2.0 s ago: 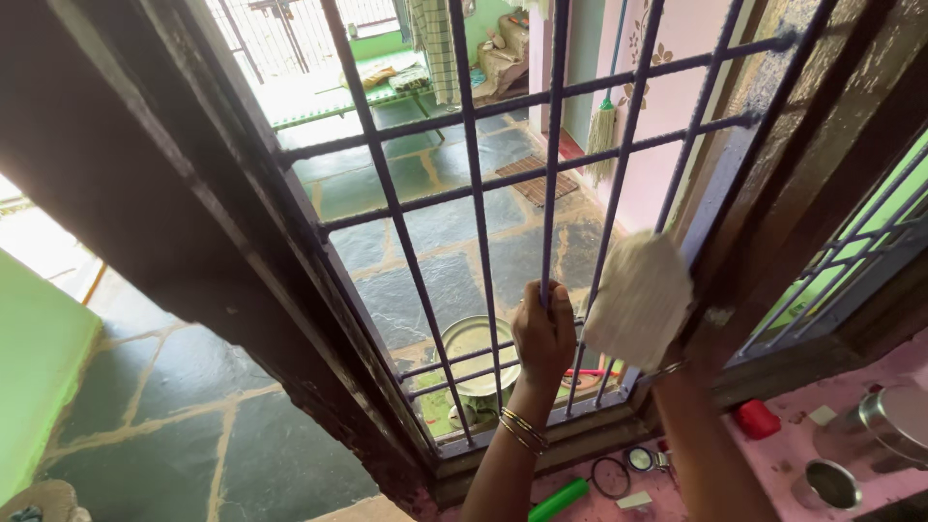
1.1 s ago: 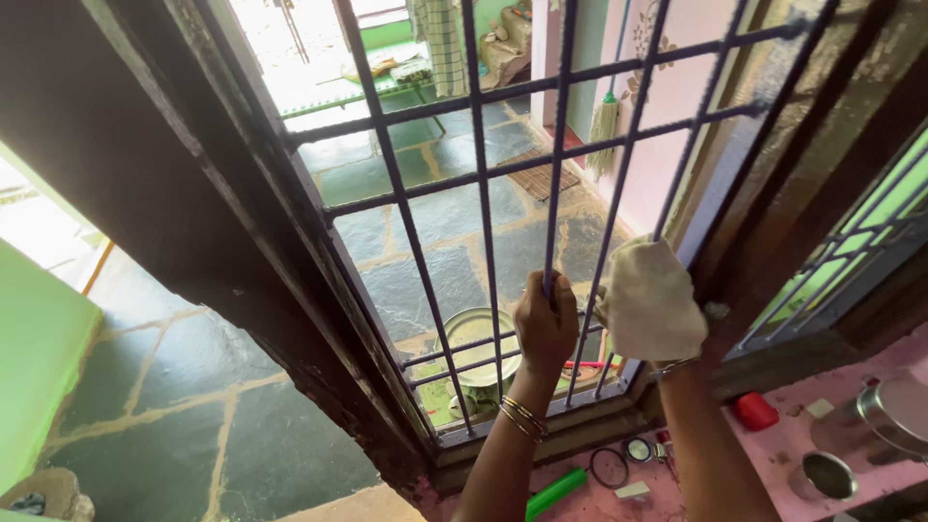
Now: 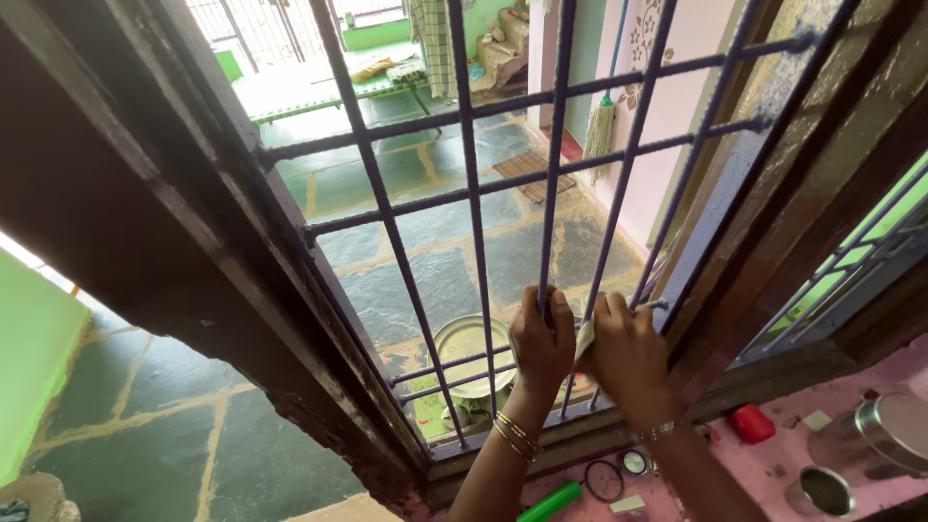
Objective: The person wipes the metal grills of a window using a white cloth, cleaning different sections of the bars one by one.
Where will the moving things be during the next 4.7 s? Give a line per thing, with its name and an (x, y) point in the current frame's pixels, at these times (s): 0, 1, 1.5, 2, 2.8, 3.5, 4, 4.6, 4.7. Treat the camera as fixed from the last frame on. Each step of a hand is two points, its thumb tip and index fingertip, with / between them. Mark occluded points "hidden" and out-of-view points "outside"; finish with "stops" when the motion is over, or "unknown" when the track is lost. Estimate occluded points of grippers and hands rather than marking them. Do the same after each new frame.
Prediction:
white cloth: (584, 341) (589, 370) (597, 360) (619, 343) (626, 367) (595, 362) (587, 347) (595, 381) (590, 379)
left hand: (557, 293)/(556, 299) (564, 295)/(563, 302) (564, 298)/(561, 306) (563, 296)/(561, 301) (560, 325)/(551, 298) stops
right hand: (594, 343)/(604, 315) (600, 349)/(603, 335) (599, 384)/(604, 351) (613, 319)/(636, 287) (605, 370)/(628, 332) (543, 395)/(559, 363) (567, 354)/(589, 345) (559, 398)/(586, 363) (541, 398)/(563, 360)

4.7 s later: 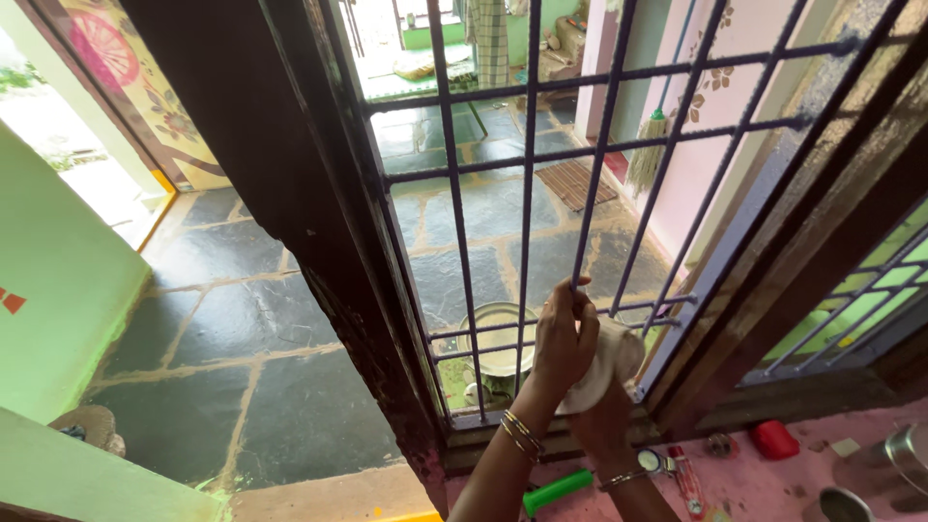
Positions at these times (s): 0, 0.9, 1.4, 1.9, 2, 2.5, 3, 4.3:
white cloth: (609, 360) (559, 418) (569, 364) (524, 411) (521, 408) (512, 410) (516, 399) (508, 308)
left hand: (587, 304)/(583, 279) (594, 315)/(588, 290) (499, 329)/(487, 308) (490, 310)/(482, 296) (488, 313)/(480, 298) (482, 319)/(476, 299) (487, 311)/(479, 292) (476, 313)/(481, 284)
right hand: (560, 374)/(584, 340) (561, 342)/(564, 331) (554, 376)/(560, 349) (530, 354)/(535, 351) (530, 353)/(533, 348) (521, 357)/(520, 341) (519, 343)/(517, 342) (482, 336)/(491, 303)

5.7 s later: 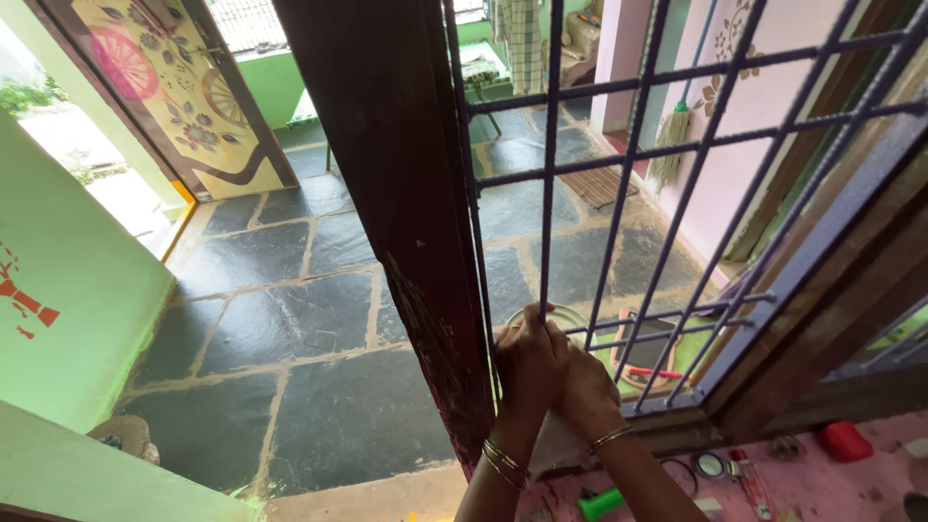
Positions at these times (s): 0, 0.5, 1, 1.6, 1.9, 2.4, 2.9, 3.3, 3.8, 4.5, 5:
white cloth: (557, 438) (575, 392) (576, 275) (584, 262) (577, 297) (508, 238) (511, 275) (517, 280) (593, 317) (769, 214) (731, 228)
left hand: (549, 321)/(546, 307) (549, 322)/(547, 313) (544, 281)/(558, 298) (548, 294)/(557, 314) (549, 292)/(547, 285) (511, 306)/(504, 274) (515, 302)/(523, 281) (512, 303)/(516, 279) (560, 306)/(535, 277) (700, 306)/(672, 256) (676, 237)/(681, 245)
right hand: (541, 366)/(552, 321) (580, 395)/(572, 358) (587, 240)/(580, 244) (600, 211)/(589, 217) (587, 282)/(585, 278) (554, 202)/(534, 221) (529, 266)/(527, 275) (538, 255)/(530, 270) (608, 316)/(608, 291) (806, 200)/(828, 183) (699, 233)/(702, 235)

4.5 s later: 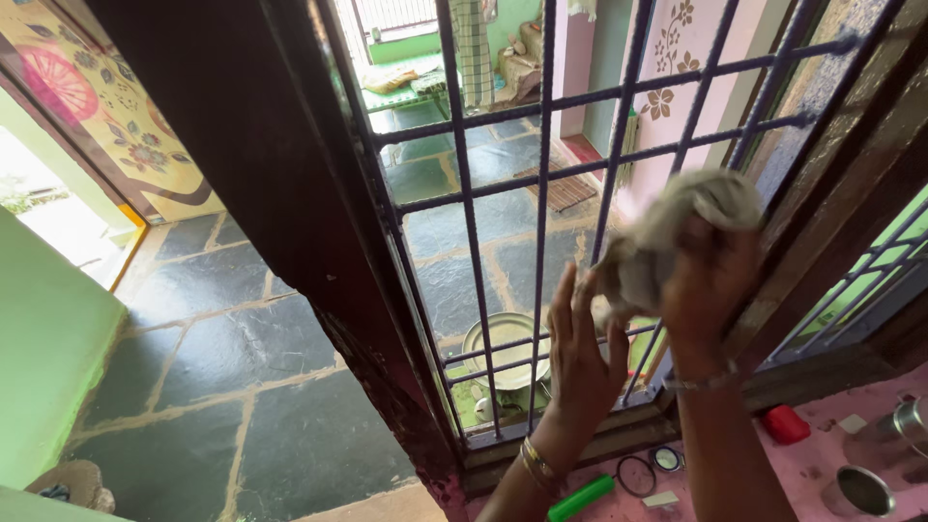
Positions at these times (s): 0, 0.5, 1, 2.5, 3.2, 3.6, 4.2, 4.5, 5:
white cloth: (670, 232) (650, 242) (645, 232) (586, 236) (618, 315) (682, 343) (741, 302) (730, 268) (700, 173)
left hand: (617, 320)/(589, 275) (597, 255)/(603, 262) (599, 262)/(606, 272) (556, 276)/(578, 262) (580, 288)/(584, 267) (651, 346)/(623, 315) (656, 327)/(657, 315) (651, 276)/(649, 266) (679, 191)/(668, 191)
right hand: (698, 219)/(717, 203) (622, 248)/(626, 249) (642, 180)/(640, 180) (587, 189)/(581, 215) (614, 322)/(609, 308) (704, 300)/(705, 300) (766, 297)/(821, 288) (763, 277)/(794, 246) (714, 175)/(713, 156)

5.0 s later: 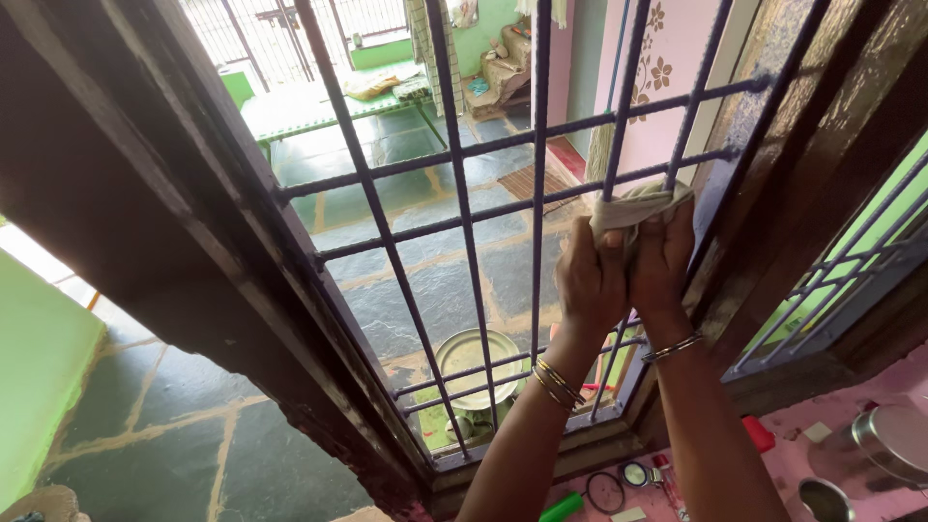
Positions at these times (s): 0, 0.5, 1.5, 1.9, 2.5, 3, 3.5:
white cloth: (638, 207) (610, 310) (613, 288) (612, 302) (595, 334) (563, 327) (574, 340)
left hand: (615, 227)/(607, 225) (594, 318)/(587, 319) (597, 298)/(591, 300) (598, 318)/(581, 309) (579, 375)/(565, 346) (568, 361)/(561, 347) (574, 366)/(564, 325)
right hand: (653, 208)/(652, 187) (623, 320)/(628, 300) (626, 289)/(618, 279) (620, 307)/(627, 297) (598, 380)/(609, 335) (581, 349)/(578, 326) (576, 357)/(586, 323)

